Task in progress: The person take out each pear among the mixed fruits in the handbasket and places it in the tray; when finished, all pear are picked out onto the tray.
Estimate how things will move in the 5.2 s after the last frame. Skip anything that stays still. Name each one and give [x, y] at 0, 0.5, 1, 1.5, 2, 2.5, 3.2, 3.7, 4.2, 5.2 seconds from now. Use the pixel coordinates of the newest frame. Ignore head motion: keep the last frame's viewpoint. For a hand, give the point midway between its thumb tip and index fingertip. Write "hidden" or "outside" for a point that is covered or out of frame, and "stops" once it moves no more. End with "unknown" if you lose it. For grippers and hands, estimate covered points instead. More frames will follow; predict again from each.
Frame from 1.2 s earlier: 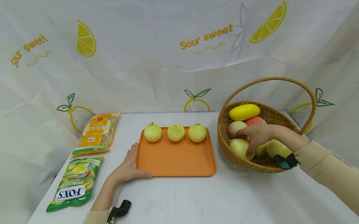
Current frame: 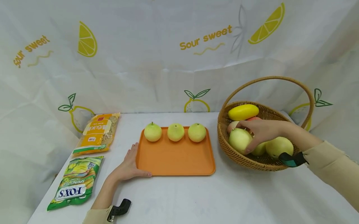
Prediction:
yellow-green pear: [241, 141] [242, 135] [242, 131] [235, 131] [217, 138] [197, 145] [180, 154] [170, 156] [158, 156] [148, 157]
right hand: [246, 143] [248, 134] [248, 130] [240, 131] [221, 139] [201, 146] [183, 154] [172, 157] [161, 156] [151, 156]

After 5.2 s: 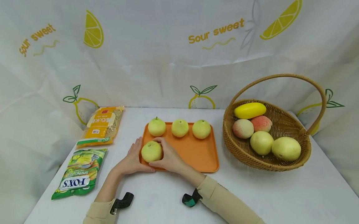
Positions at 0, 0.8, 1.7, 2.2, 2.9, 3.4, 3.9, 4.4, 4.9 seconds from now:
right hand: [155, 152] [159, 151] [192, 151] [212, 144] [248, 130] [265, 130] [282, 140] [286, 152] [282, 144]

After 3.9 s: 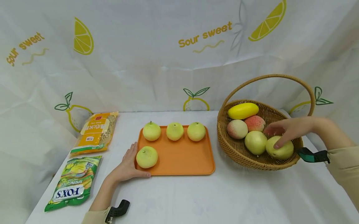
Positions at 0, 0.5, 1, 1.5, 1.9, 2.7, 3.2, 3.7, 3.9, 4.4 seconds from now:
large yellow-green pear: [279, 147] [278, 147] [274, 145] [262, 141] [250, 137] [232, 137] [216, 143] [200, 153] [196, 155] [190, 157]
right hand: [275, 139] [279, 150] [275, 143] [262, 138] [251, 135] [233, 133] [218, 138] [200, 148] [197, 151] [191, 156]

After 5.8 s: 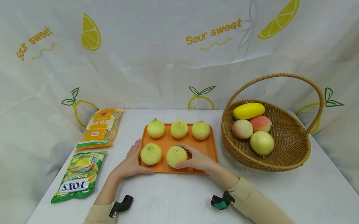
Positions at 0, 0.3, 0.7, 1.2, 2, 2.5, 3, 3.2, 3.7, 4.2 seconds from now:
right hand: [178, 155] [177, 155] [178, 154] [179, 155] [195, 156] [208, 154] [225, 146] [231, 141] [247, 137] [260, 137]

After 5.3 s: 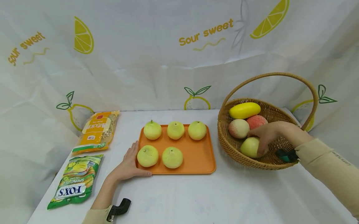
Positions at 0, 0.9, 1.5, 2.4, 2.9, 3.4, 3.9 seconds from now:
yellow-green pear: [252, 147] [251, 144] [251, 137] [250, 134] [251, 130] [247, 133] [238, 141]
right hand: [258, 148] [253, 144] [252, 139] [250, 133] [251, 127] [248, 129] [238, 138]

